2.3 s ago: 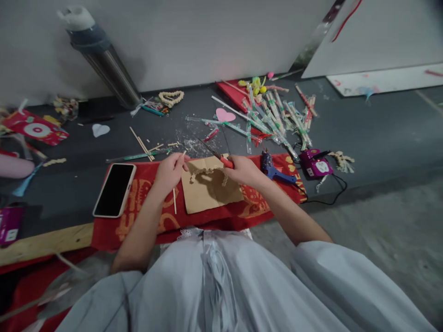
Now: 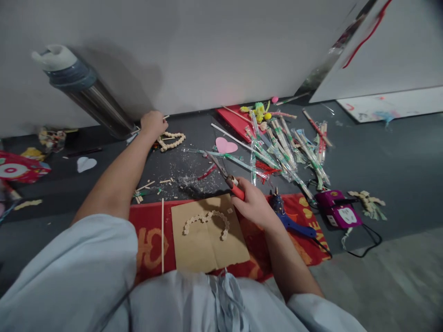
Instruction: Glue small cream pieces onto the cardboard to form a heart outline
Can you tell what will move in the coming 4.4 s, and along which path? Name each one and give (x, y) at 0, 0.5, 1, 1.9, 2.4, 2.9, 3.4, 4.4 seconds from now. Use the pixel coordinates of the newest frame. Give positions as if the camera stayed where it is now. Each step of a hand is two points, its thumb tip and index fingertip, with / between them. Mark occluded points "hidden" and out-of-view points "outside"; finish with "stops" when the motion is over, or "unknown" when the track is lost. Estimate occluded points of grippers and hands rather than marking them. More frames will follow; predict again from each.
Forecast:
red-handled shears: (230, 184) (235, 189) (235, 212) (210, 252) (213, 246) (207, 266) (207, 264) (207, 259)
short wooden stick: (165, 117) (183, 171) (169, 186) (196, 272) (187, 266) (177, 244) (175, 245) (172, 247)
left hand: (166, 124)/(164, 122) (182, 181)/(183, 183) (174, 193)/(174, 191) (213, 278)/(200, 288) (205, 271)/(201, 263) (180, 250)/(192, 247) (176, 252)/(187, 253) (176, 250)/(185, 254)
right hand: (235, 199)/(230, 190) (239, 207)/(234, 198) (240, 233)/(238, 219) (215, 273)/(220, 252) (225, 267)/(217, 250) (218, 286)/(213, 271) (219, 274)/(213, 270) (213, 283)/(218, 263)

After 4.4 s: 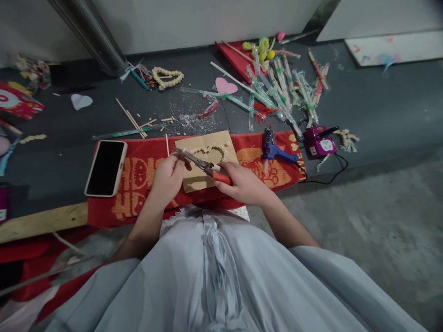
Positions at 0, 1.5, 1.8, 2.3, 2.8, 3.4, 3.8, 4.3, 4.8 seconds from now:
red-handled shears: (208, 170) (208, 173) (206, 172) (206, 166) (209, 165) (209, 159) (211, 142) (219, 140) (221, 143)
short wooden stick: (179, 157) (177, 162) (176, 161) (178, 155) (178, 155) (177, 151) (176, 140) (147, 118) (138, 83)
left hand: (183, 158)/(190, 165) (184, 163)/(188, 168) (186, 159)/(184, 170) (184, 155)/(185, 165) (181, 156)/(185, 166) (181, 151)/(182, 162) (178, 141)/(182, 149) (152, 124)/(154, 128) (138, 88)/(139, 87)
right hand: (213, 182)/(217, 175) (213, 184)/(219, 175) (212, 182)/(220, 176) (213, 176)/(222, 173) (212, 177)/(218, 167) (209, 170)/(221, 168) (213, 150)/(225, 159) (217, 148)/(227, 153) (223, 152)/(230, 158)

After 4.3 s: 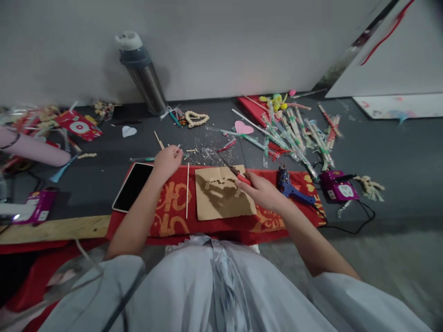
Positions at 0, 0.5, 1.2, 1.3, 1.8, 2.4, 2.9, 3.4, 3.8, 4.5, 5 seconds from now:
red-handled shears: (237, 173) (239, 176) (233, 178) (233, 178) (219, 176) (221, 185) (214, 192) (213, 192) (213, 193) (215, 193) (218, 190)
short wooden stick: (177, 148) (174, 120) (191, 145) (191, 149) (211, 184) (196, 171) (193, 176) stops
left hand: (181, 152)/(181, 155) (174, 123)/(174, 122) (195, 152)/(195, 152) (196, 155)/(194, 158) (226, 183)/(214, 198) (200, 175)/(201, 183) (195, 178)/(202, 184) (195, 179)/(202, 185) (195, 179)/(202, 185) (201, 175)/(201, 183) (196, 175)/(198, 182)
right hand: (234, 181)/(243, 186) (240, 185)/(246, 191) (233, 188)/(243, 192) (232, 187)/(243, 192) (225, 186)/(227, 192) (227, 195)/(227, 198) (222, 201)/(222, 203) (226, 194)/(220, 201) (222, 203)/(221, 204) (222, 206)/(220, 198) (227, 206)/(227, 197)

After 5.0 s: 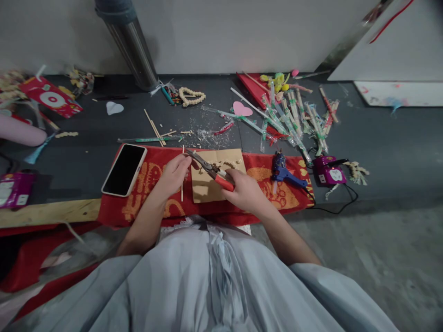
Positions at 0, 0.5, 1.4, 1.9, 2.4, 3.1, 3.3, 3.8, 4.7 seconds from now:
red-handled shears: (214, 173) (215, 172) (216, 174) (218, 173) (215, 173) (229, 161) (228, 161) (222, 163) (226, 162)
short wooden stick: (188, 158) (192, 157) (191, 159) (191, 159) (186, 160) (182, 152) (167, 126) (160, 88) (187, 128)
left hand: (192, 157)/(193, 165) (193, 162)/(195, 168) (193, 163)/(194, 171) (195, 160)/(197, 167) (199, 161)/(194, 168) (188, 152)/(187, 160) (171, 132)/(170, 135) (162, 97)/(162, 96) (191, 136)/(190, 135)
right hand: (223, 189)/(223, 181) (224, 187)/(226, 182) (225, 189)/(224, 183) (227, 187)/(226, 182) (227, 187)/(224, 176) (235, 174)/(237, 175) stops

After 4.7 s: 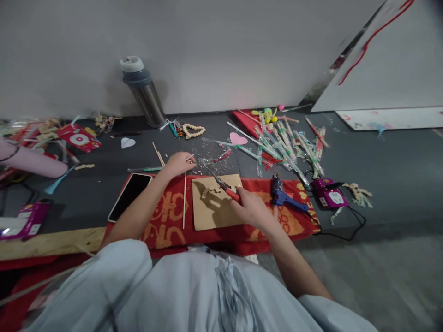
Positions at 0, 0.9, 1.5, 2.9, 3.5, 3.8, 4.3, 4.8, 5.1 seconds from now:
red-handled shears: (226, 188) (216, 186) (247, 184) (238, 188) (221, 199) (220, 200) (220, 202) (217, 206) (217, 208)
short wooden stick: (190, 158) (208, 192) (214, 151) (193, 159) (201, 178) (199, 181) (197, 182) (196, 184) (195, 188)
left hand: (193, 164)/(193, 163) (224, 193)/(210, 202) (214, 157)/(215, 157) (199, 164)/(197, 164) (202, 181)/(206, 186) (203, 185)/(208, 191) (203, 185)/(209, 187) (202, 187)/(204, 194) (202, 190)/(205, 195)
right hand: (233, 200)/(236, 202) (227, 194)/(224, 201) (254, 193)/(245, 194) (246, 197)/(242, 203) (229, 207)/(226, 212) (228, 206)/(223, 211) (230, 204)/(223, 213) (221, 226)/(224, 216) (223, 226)/(224, 222)

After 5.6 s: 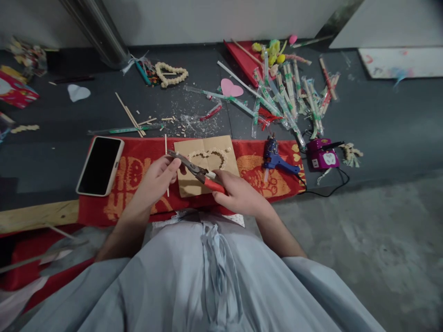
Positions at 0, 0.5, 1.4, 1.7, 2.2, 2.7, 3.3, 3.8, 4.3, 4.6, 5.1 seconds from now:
red-handled shears: (202, 176) (206, 171) (206, 170) (208, 169) (209, 168) (210, 164) (210, 164) (210, 162) stops
short wooden stick: (173, 159) (174, 157) (175, 155) (174, 154) (175, 153) (174, 151) (171, 151) (177, 147) stops
right hand: (212, 193)/(210, 182) (213, 186)/(216, 181) (214, 184)/(216, 179) (216, 182)/(216, 173) (216, 182)/(217, 175) (220, 178)/(220, 172) (220, 178)/(218, 166) (220, 175)/(219, 168) (222, 173)/(221, 166) (223, 174)/(219, 160) (223, 172)/(222, 165)

